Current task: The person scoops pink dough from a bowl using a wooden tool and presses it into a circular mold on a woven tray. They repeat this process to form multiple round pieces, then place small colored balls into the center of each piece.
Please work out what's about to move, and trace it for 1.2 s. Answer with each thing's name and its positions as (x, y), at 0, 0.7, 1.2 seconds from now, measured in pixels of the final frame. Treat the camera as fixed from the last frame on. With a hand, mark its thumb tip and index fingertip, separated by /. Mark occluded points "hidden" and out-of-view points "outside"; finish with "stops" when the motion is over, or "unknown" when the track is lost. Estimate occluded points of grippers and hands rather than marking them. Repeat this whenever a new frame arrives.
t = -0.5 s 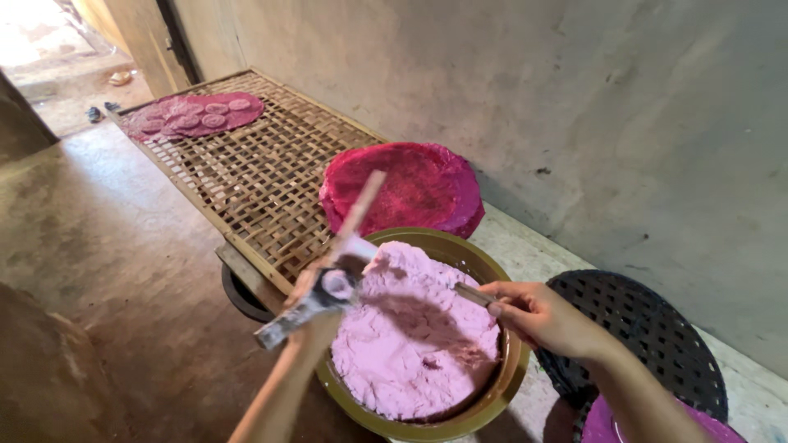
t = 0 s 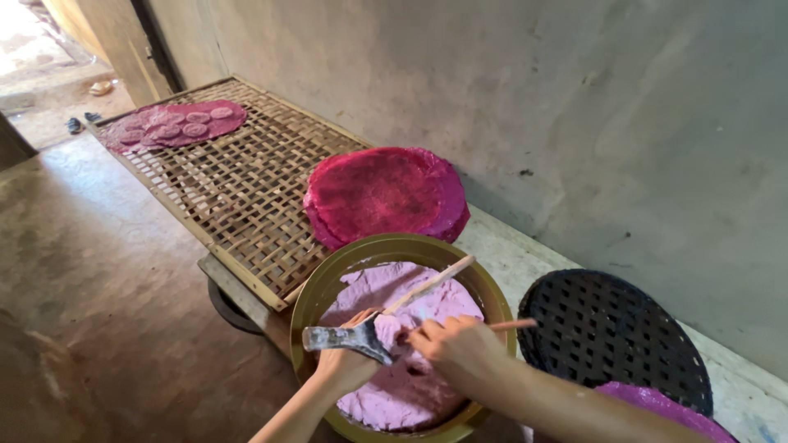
hinged wooden dough press: (372, 332) (363, 299) (397, 332)
wooden-handled scooping tool: (468, 330) (457, 331) (502, 322)
scoop of pink dough: (394, 329) (383, 296) (413, 332)
left hand: (387, 336)/(379, 306) (377, 305)/(366, 273) (399, 331)/(389, 293)
right hand: (432, 344)/(423, 333) (452, 347)/(442, 319) (451, 342)/(444, 334)

